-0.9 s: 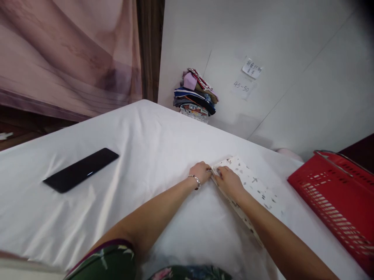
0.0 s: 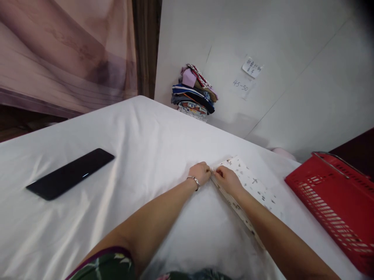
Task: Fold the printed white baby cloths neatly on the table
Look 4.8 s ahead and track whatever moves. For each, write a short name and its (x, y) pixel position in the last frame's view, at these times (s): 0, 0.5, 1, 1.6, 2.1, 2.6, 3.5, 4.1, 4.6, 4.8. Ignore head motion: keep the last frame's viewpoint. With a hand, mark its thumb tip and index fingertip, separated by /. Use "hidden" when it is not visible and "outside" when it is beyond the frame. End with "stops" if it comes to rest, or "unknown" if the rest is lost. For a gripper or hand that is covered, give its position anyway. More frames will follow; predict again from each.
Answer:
left hand: (209, 172)/(210, 174) (209, 172)/(211, 174) (209, 170)/(208, 172) (211, 173)/(212, 173) (210, 173)/(210, 172) (213, 169)/(212, 170) (214, 167)/(211, 170) (212, 170)/(210, 165) stops
right hand: (216, 173)/(217, 176) (215, 174)/(217, 177) (219, 172)/(221, 174) (218, 173)/(220, 174) (216, 175)/(217, 176) (216, 174)/(217, 175) (215, 173)/(215, 174) (230, 191)/(229, 191) (247, 208)/(244, 196) (247, 202)/(244, 190)

